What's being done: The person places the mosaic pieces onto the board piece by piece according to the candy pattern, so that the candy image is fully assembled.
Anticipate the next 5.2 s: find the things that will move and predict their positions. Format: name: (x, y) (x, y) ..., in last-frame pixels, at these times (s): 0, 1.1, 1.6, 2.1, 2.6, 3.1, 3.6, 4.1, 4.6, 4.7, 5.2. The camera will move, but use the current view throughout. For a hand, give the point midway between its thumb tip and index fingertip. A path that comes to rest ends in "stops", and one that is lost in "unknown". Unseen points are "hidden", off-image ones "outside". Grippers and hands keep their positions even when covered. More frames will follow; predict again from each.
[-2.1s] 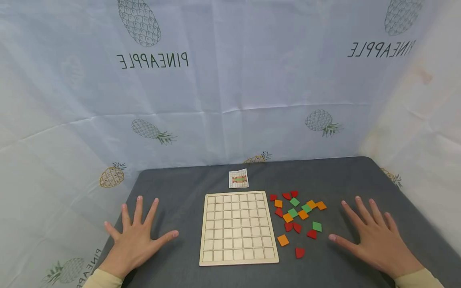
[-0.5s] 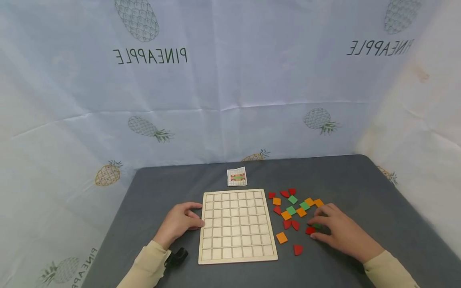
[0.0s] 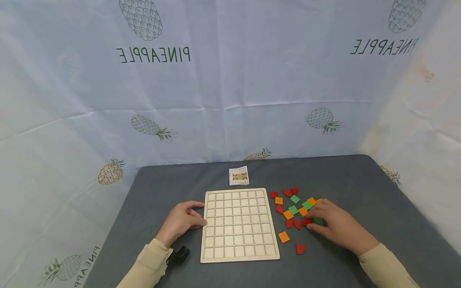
red quarter-circle tile: (307, 222) (265, 207) stops
right hand: (308, 227) (265, 212) (265, 213) (264, 214) (264, 214) (264, 214) (275, 206) (324, 205) (324, 208) (325, 209) (325, 212)

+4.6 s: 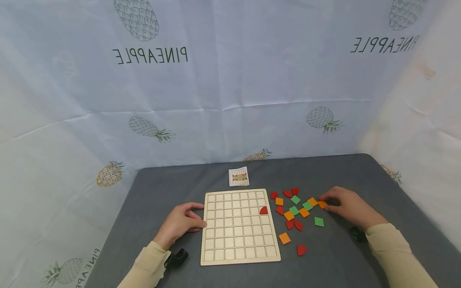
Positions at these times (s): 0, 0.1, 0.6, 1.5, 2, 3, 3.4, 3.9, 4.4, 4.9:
orange square tile: (323, 205) (324, 206) (323, 207) (269, 215) (266, 218) stops
right hand: (325, 209) (326, 209) (326, 212) (271, 220) (267, 223) (268, 223) (267, 224) (283, 217) (301, 227) (301, 232)

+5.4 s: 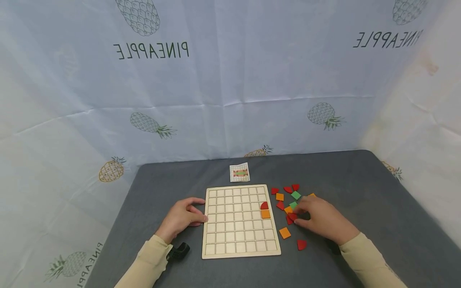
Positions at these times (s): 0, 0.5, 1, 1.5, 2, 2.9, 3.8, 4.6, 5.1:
red quarter-circle tile: (293, 217) (270, 218) (267, 222) stops
right hand: (296, 224) (272, 225) (271, 228) (271, 228) (271, 229) (271, 228) (286, 212) (282, 211) (281, 208)

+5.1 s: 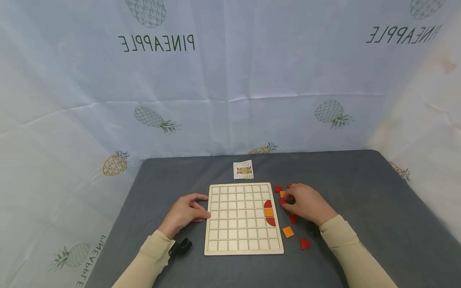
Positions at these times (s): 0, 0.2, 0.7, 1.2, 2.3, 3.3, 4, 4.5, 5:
red quarter-circle tile: (283, 202) (278, 201) (258, 203) stops
green square tile: (324, 217) (324, 217) (324, 217) (324, 217) hidden (324, 217) (299, 208) (264, 209) (259, 212)
right hand: (285, 207) (279, 206) (260, 208) (259, 209) (283, 211) (326, 224) (301, 214) (264, 215) (261, 217)

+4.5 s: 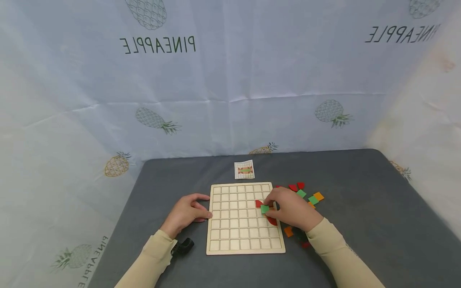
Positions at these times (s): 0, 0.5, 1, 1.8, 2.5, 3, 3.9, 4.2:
red quarter-circle tile: (306, 245) (306, 245) (306, 245) (306, 245) (306, 245) (306, 243) (279, 221) (265, 220)
right hand: (266, 214) (262, 217) (263, 217) (264, 216) (295, 225) (307, 249) (280, 229) (264, 226)

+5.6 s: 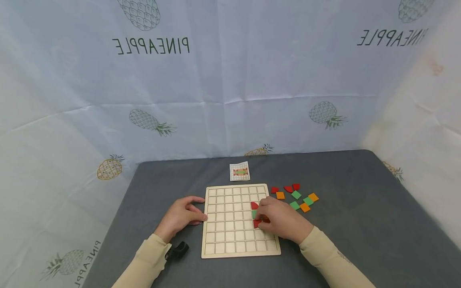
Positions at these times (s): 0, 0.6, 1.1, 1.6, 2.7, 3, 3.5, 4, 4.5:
green square tile: (308, 202) (308, 201) (308, 201) (307, 200) (250, 213) stops
right hand: (259, 228) (281, 209) (309, 204) (308, 204) (249, 218) (248, 219) (247, 220) (258, 211) (294, 197)

